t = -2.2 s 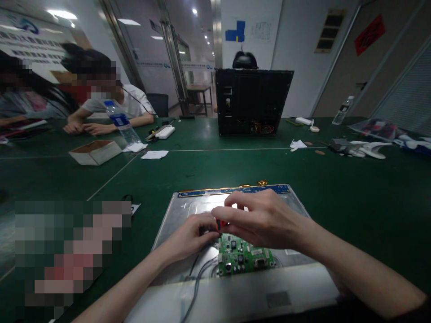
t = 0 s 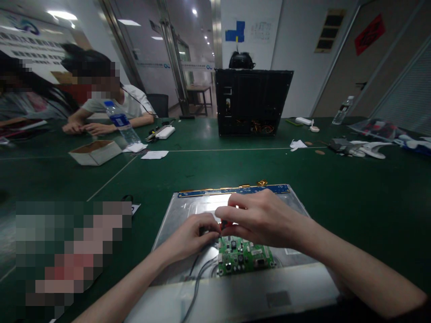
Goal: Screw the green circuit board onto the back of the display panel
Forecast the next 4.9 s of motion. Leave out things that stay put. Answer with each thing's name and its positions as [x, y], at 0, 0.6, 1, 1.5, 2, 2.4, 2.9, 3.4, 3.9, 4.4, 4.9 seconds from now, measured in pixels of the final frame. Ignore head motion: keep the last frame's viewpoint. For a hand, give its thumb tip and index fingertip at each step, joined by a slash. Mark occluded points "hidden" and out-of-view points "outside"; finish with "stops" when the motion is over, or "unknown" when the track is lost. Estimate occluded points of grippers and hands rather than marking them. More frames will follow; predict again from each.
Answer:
right hand: [177, 230]/[172, 219] [178, 227]/[165, 211] [179, 230]/[164, 215] [176, 229]/[171, 218] [182, 224]/[165, 211] [177, 229]/[171, 219] [182, 221]/[164, 207] [178, 227]/[166, 213] [179, 224]/[168, 216] [178, 224]/[168, 214] [184, 222]/[163, 208]

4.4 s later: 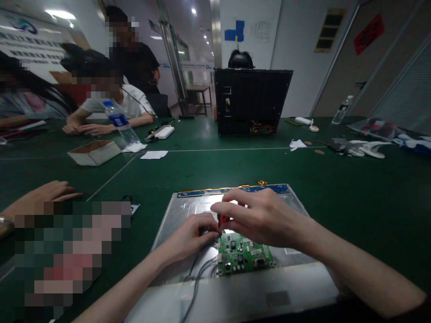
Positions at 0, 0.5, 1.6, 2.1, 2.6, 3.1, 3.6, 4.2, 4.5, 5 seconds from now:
red-handled screwdriver: [223, 219] [221, 219] [222, 227] [223, 223] [228, 219] [231, 214] stops
right hand: [178, 224]/[168, 214] [184, 222]/[163, 208] [176, 231]/[168, 219] [180, 223]/[166, 215] [173, 227]/[176, 220] [174, 224]/[177, 215] [175, 225]/[178, 216] [181, 222]/[179, 217] [174, 228]/[177, 215] [174, 228]/[176, 213]

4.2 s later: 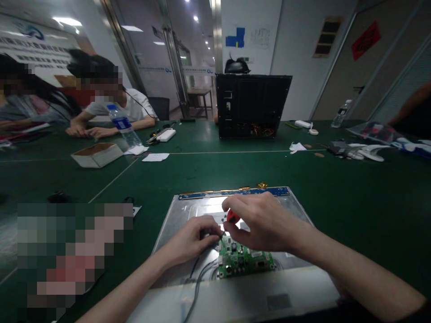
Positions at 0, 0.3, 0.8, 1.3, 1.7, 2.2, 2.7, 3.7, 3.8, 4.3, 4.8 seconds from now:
right hand: [182, 224]/[180, 219] [175, 230]/[178, 217] [175, 230]/[177, 215] [177, 229]/[178, 220] [181, 228]/[176, 217] [178, 231]/[175, 216] [185, 237]/[174, 224] [184, 225]/[177, 210] [181, 228]/[178, 213] [177, 229]/[180, 218] [175, 229]/[179, 216]

